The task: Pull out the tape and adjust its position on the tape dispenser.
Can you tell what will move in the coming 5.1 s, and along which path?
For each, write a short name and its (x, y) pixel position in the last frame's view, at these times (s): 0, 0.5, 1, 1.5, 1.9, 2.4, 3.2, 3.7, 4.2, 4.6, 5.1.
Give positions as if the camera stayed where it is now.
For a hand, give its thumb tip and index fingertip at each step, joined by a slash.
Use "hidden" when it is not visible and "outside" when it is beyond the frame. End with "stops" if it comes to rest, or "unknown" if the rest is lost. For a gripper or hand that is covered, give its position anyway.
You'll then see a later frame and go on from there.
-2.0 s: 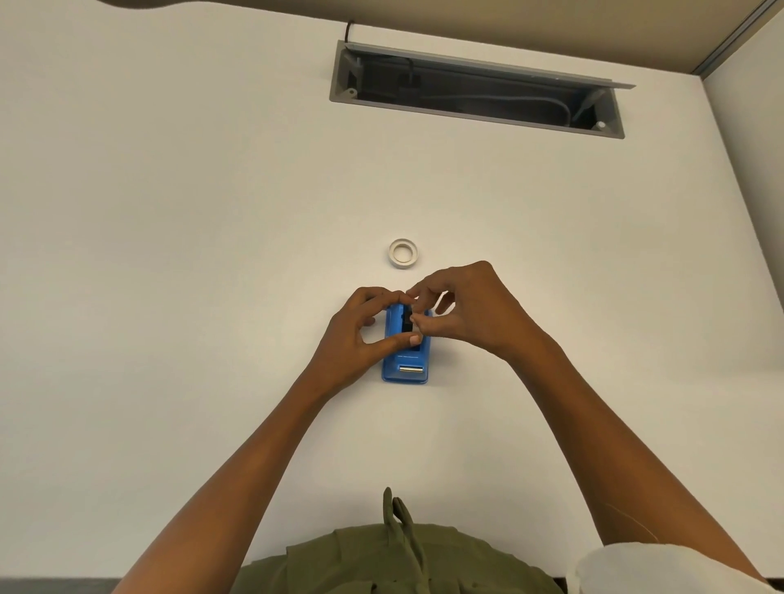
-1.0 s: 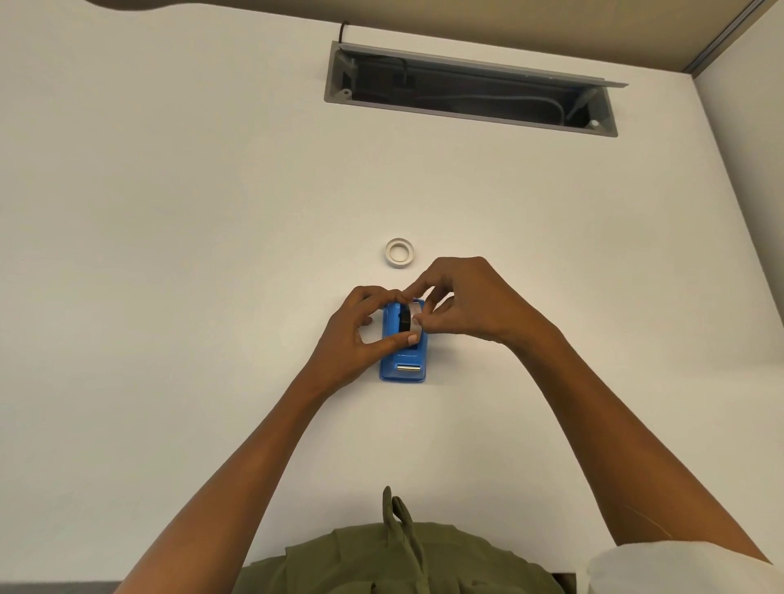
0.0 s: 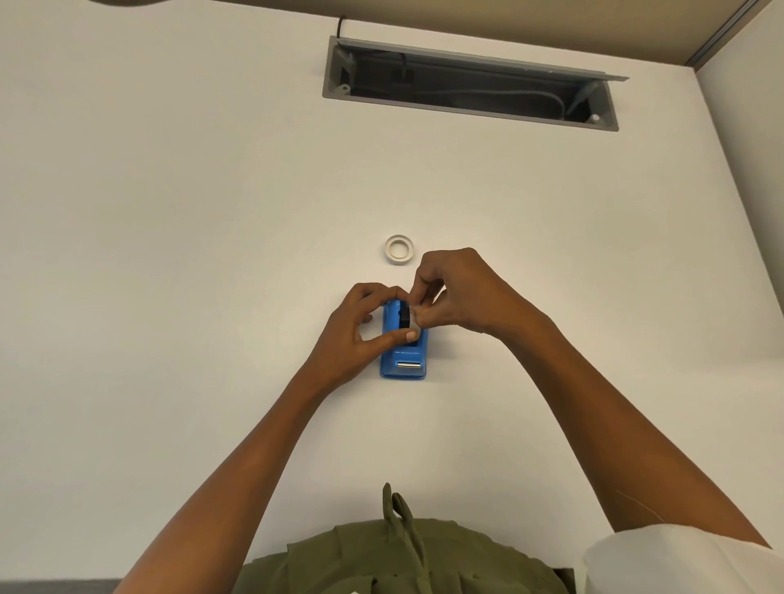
right hand: (422, 317)/(417, 308) (410, 326)/(417, 310) (422, 301)/(416, 300) (417, 310)/(414, 308) (416, 307)/(416, 309) (406, 323)/(417, 312) (456, 286)/(447, 281) (452, 290)/(432, 292) (413, 320)/(417, 306) (410, 316)/(415, 308) (464, 277)/(436, 285)

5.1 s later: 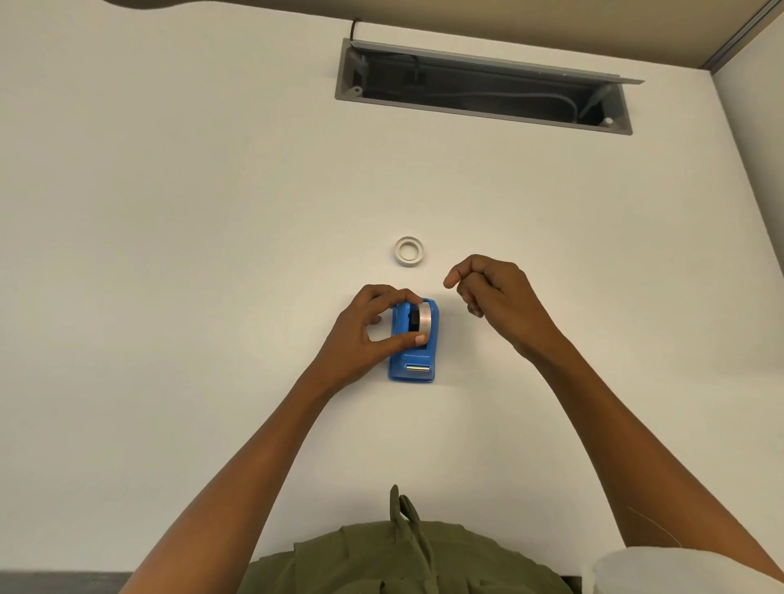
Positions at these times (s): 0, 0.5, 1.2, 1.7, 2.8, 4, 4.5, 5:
left hand: (424, 335)/(420, 298) (424, 333)/(419, 295) (423, 334)/(415, 296) (421, 333)/(415, 297) (426, 333)/(422, 295) (423, 334)/(418, 294) (426, 335)/(419, 295) (425, 384)/(414, 282)
right hand: (474, 280)/(446, 287) (429, 297)/(448, 301) (421, 306)/(427, 308) (423, 318)/(426, 310) (426, 315)/(421, 314) (432, 302)/(429, 307) (426, 311)/(422, 308) (428, 311)/(428, 310)

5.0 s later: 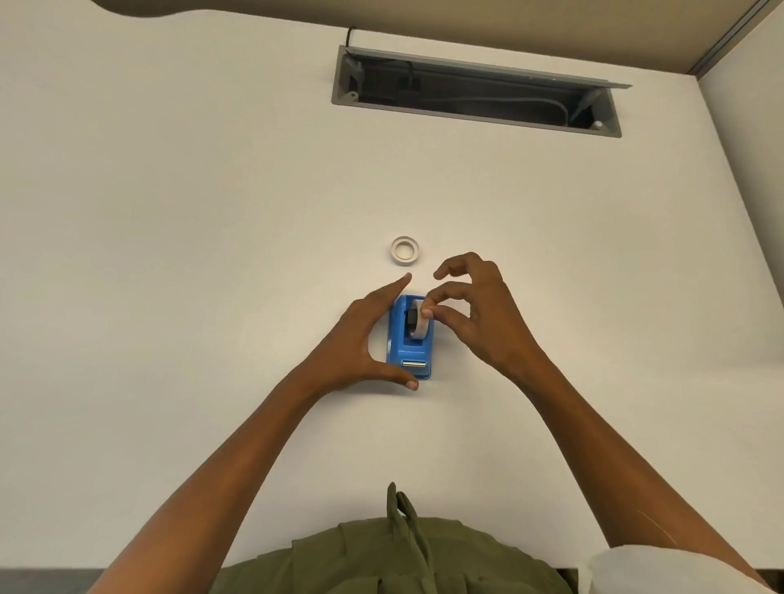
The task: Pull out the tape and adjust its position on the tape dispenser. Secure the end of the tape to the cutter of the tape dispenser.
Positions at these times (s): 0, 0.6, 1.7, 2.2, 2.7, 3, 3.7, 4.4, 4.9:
left hand: (421, 379)/(409, 279) (422, 384)/(409, 290) (424, 339)/(413, 352) (424, 341)/(410, 347) (425, 344)/(418, 350) (425, 345)/(417, 350) (425, 346)/(418, 350) (423, 387)/(408, 298) (421, 385)/(409, 297)
right hand: (424, 307)/(423, 307) (428, 333)/(427, 343) (427, 354)/(432, 337) (469, 337)/(471, 296) (433, 332)/(426, 359) (425, 340)/(428, 360) (418, 346)/(428, 363) (426, 350)/(438, 357) (427, 362)/(440, 369)

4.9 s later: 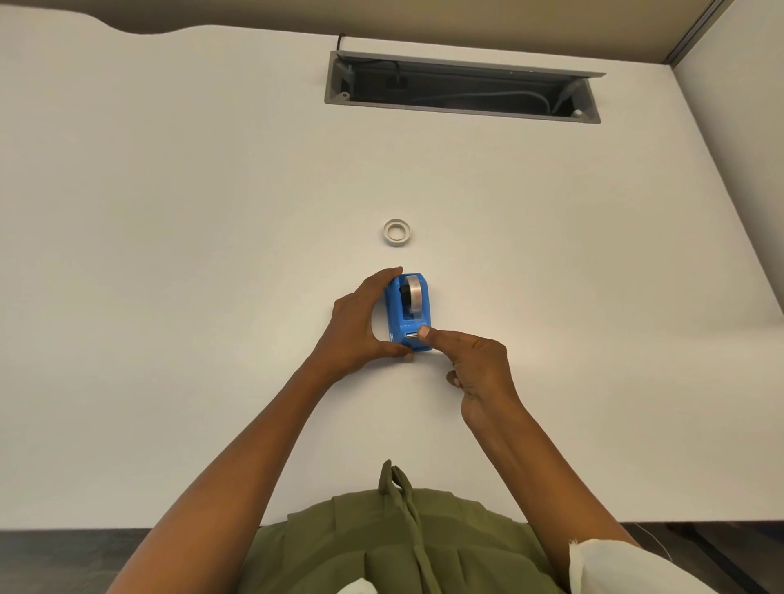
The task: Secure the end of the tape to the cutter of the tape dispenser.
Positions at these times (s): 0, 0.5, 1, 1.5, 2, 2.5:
right hand: (419, 326)/(430, 331) (417, 340)/(426, 347) (415, 343)/(417, 345) (414, 345)/(412, 347) (415, 343)/(413, 344) (414, 346)/(412, 352)

